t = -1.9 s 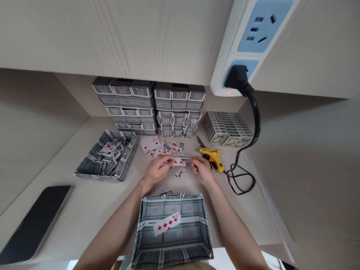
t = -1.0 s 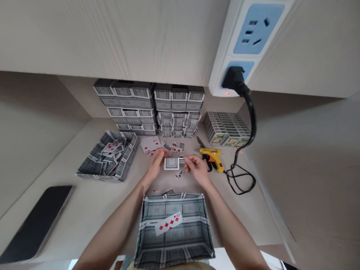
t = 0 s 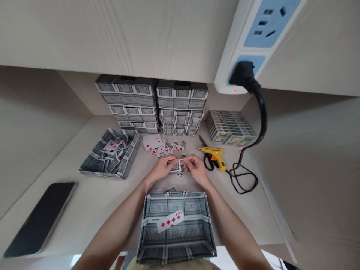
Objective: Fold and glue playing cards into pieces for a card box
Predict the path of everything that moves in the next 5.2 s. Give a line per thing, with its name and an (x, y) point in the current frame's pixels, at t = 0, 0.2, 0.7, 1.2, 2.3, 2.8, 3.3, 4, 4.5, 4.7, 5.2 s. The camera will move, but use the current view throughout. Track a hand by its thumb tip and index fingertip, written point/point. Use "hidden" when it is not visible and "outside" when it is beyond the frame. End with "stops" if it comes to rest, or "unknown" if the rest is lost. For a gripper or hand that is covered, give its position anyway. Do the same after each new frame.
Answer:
folded grey-backed playing card: (176, 166) (176, 165) (165, 154) (100, 131) (108, 155) stops
grey-backed red number card: (152, 141) (152, 141) (152, 141) (152, 141) (172, 151) (182, 156) (180, 158) (180, 162) stops
left hand: (179, 161)/(176, 167) (177, 160)/(176, 166) (164, 150)/(163, 156) (101, 138)/(95, 144) (170, 148)/(172, 148) (183, 163)/(182, 150) (180, 161)/(178, 155) (179, 160)/(178, 157) (179, 161)/(178, 159) stops
right hand: (185, 160)/(185, 162) (189, 155)/(185, 161) (189, 156)/(185, 161) (188, 157)/(185, 162) (180, 165)/(184, 149) (180, 165)/(185, 149) (180, 164)/(179, 159) (182, 162)/(179, 160) stops

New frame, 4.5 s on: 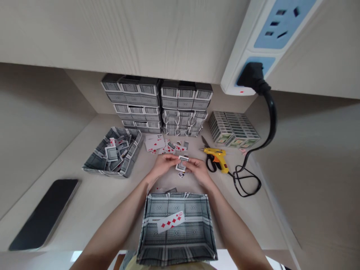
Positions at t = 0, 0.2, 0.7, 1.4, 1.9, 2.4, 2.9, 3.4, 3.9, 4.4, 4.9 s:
grey-backed red number card: (155, 141) (155, 141) (155, 141) (155, 141) (155, 141) (155, 141) (155, 141) (155, 141) (156, 141) (171, 156) (179, 162)
left hand: (181, 161)/(180, 159) (181, 162)/(180, 160) (181, 162)/(180, 162) (183, 162)/(177, 168) (182, 161)/(181, 168) (180, 159)/(180, 169) (179, 157)/(180, 168) (178, 160)/(175, 168) (159, 151)/(157, 142) (167, 154)/(168, 153) (182, 170)/(180, 163)
right hand: (184, 163)/(181, 161) (184, 164)/(181, 161) (184, 164)/(182, 163) (183, 164)/(183, 164) (186, 160)/(186, 163) (183, 160)/(180, 165) (181, 161)/(181, 169) (180, 161)/(182, 168) (183, 160)/(183, 155) (180, 165)/(183, 153) (175, 173)/(181, 151)

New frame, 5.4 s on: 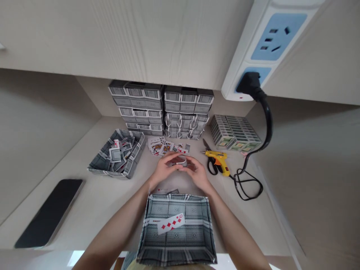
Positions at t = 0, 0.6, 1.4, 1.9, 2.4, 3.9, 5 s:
left hand: (182, 167)/(183, 156) (181, 163)/(180, 159) (181, 162)/(179, 163) (181, 163)/(179, 164) (182, 163)/(179, 166) (182, 161)/(181, 171) (181, 163)/(179, 170)
right hand: (181, 170)/(182, 158) (183, 167)/(181, 162) (184, 165)/(181, 165) (185, 162)/(182, 167) (186, 161)/(184, 169) (184, 163)/(182, 170) (184, 164)/(186, 171)

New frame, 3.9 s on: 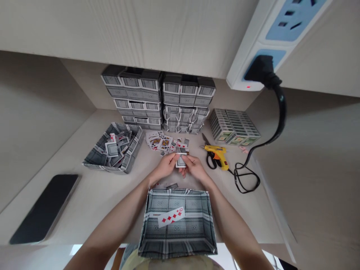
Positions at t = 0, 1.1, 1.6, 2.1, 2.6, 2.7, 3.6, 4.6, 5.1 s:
grey-backed red number card: (181, 160) (183, 159) (184, 156) (185, 167) stops
grey-backed face card: (164, 143) (164, 143) (165, 143) (175, 149) (185, 155) (186, 155) (184, 154) (183, 159) (183, 160)
left hand: (181, 156)/(180, 165) (180, 158)/(178, 165) (171, 151)/(167, 140) (169, 151)/(171, 151) (185, 168)/(187, 162) (183, 166)/(187, 162) (183, 161)/(180, 150) (181, 158)/(181, 155) (182, 159)/(181, 156)
right hand: (183, 157)/(181, 165) (183, 159)/(185, 166) (189, 154)/(187, 158) (187, 158)/(189, 150) (182, 164)/(185, 149) (183, 162)/(186, 148) (185, 159)/(185, 152) (185, 158)/(183, 156) (185, 159)/(184, 158)

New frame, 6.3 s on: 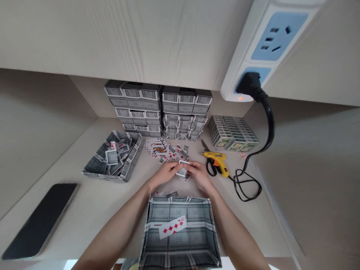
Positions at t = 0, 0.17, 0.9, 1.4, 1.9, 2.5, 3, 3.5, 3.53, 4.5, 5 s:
grey-backed face card: (159, 150) (159, 150) (159, 150) (159, 150) (159, 150) (159, 150) (159, 150) (159, 150) (159, 150) (158, 150) (186, 164)
left hand: (183, 166)/(178, 174) (182, 166)/(179, 174) (182, 164)/(179, 173) (183, 164)/(181, 173) (181, 163)/(178, 171) (180, 163)/(177, 172) (181, 165)/(180, 170) (183, 167)/(181, 173) (183, 167)/(181, 173) (162, 156)/(165, 149) (180, 170)/(185, 167)
right hand: (185, 166)/(184, 165) (184, 166)/(183, 165) (186, 162)/(185, 167) (183, 163)/(182, 167) (183, 164)/(183, 175) (181, 166)/(181, 174) (181, 166)/(184, 172) (187, 162)/(183, 176) (187, 162)/(183, 176) (187, 163)/(184, 165) (188, 166)/(182, 164)

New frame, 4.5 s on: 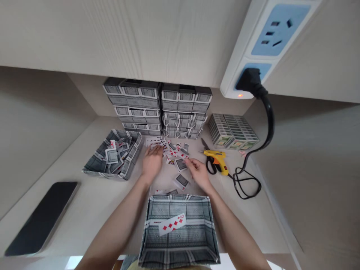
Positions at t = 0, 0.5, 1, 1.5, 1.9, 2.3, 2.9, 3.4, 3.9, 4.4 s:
grey-backed face card: (158, 149) (185, 162) (186, 161) (185, 161) (184, 162) (183, 165) stops
left hand: (161, 155)/(164, 148) (179, 168)/(185, 166) (185, 173)/(183, 157) (184, 169)/(182, 158) (183, 167)/(180, 161) stops
right hand: (186, 161)/(184, 164) (188, 164)/(181, 162) (183, 168)/(185, 158) (185, 164)/(186, 159) stops

